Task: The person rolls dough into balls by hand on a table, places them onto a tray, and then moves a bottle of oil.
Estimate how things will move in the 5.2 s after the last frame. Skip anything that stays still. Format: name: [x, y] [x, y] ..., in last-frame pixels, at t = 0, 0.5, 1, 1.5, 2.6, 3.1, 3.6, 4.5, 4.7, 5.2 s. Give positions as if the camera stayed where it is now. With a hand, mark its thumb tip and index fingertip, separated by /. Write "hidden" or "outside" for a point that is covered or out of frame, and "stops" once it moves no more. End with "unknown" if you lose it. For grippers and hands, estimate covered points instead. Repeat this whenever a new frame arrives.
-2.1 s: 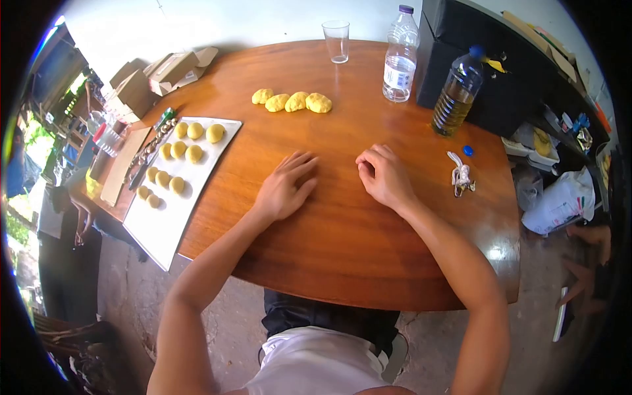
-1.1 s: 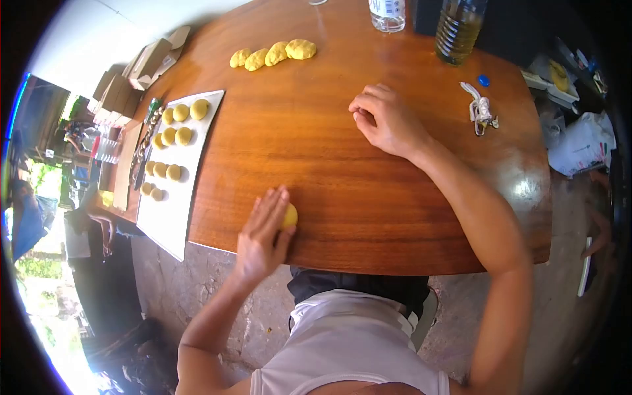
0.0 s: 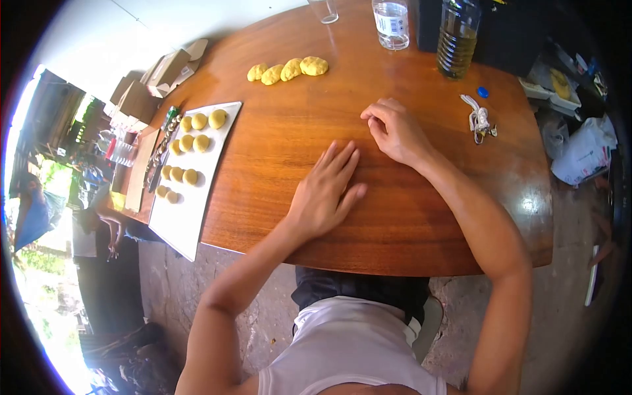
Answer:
yellow dough piece: hidden hidden hidden [306, 199] [306, 214] [290, 208] [309, 183] [341, 143] [331, 172] [296, 242]
left hand: [363, 187]/[354, 146] [363, 134]/[348, 104] [310, 161]/[297, 136] [329, 213]/[306, 163] [324, 256]/[297, 200] [294, 218]/[253, 174] [353, 116]/[333, 88] [364, 145]/[335, 107] [358, 190]/[325, 138] [340, 283]/[304, 228]
right hand: [370, 122]/[368, 120] [371, 119]/[368, 116] [373, 116]/[370, 112] stops

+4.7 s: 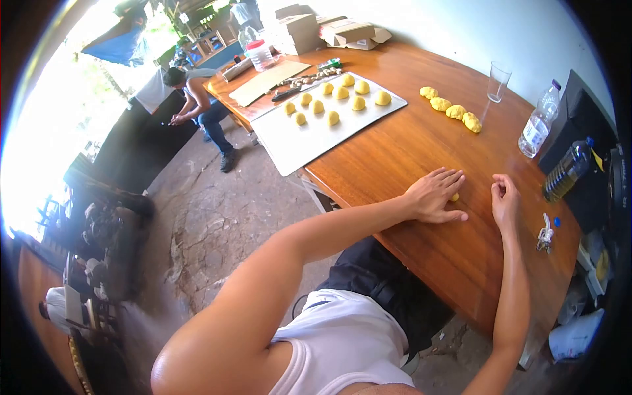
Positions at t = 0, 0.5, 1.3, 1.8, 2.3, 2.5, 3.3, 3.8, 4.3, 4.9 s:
yellow dough piece: [453, 197] [409, 222] [451, 192] [469, 178] hidden hidden hidden hidden hidden hidden
left hand: [465, 220]/[461, 174] [414, 274]/[419, 217] [489, 170]/[484, 139] [476, 179]/[473, 158] [437, 214]/[453, 207] [438, 209]/[455, 207] [444, 223]/[462, 202] [428, 249]/[445, 226] [470, 208]/[478, 191] [477, 200]/[482, 175]

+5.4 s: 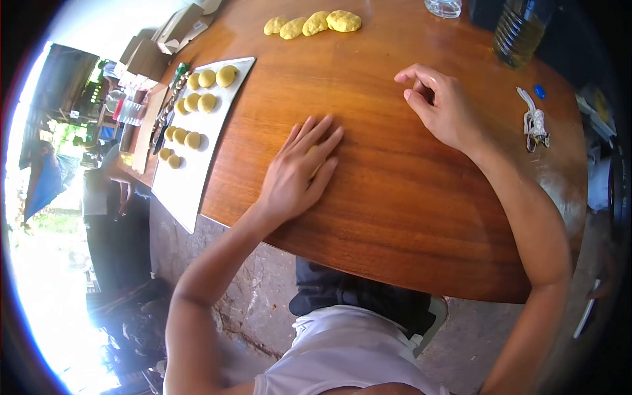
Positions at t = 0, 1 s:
left hand: [330, 160]/[334, 128] [427, 168]/[429, 133]

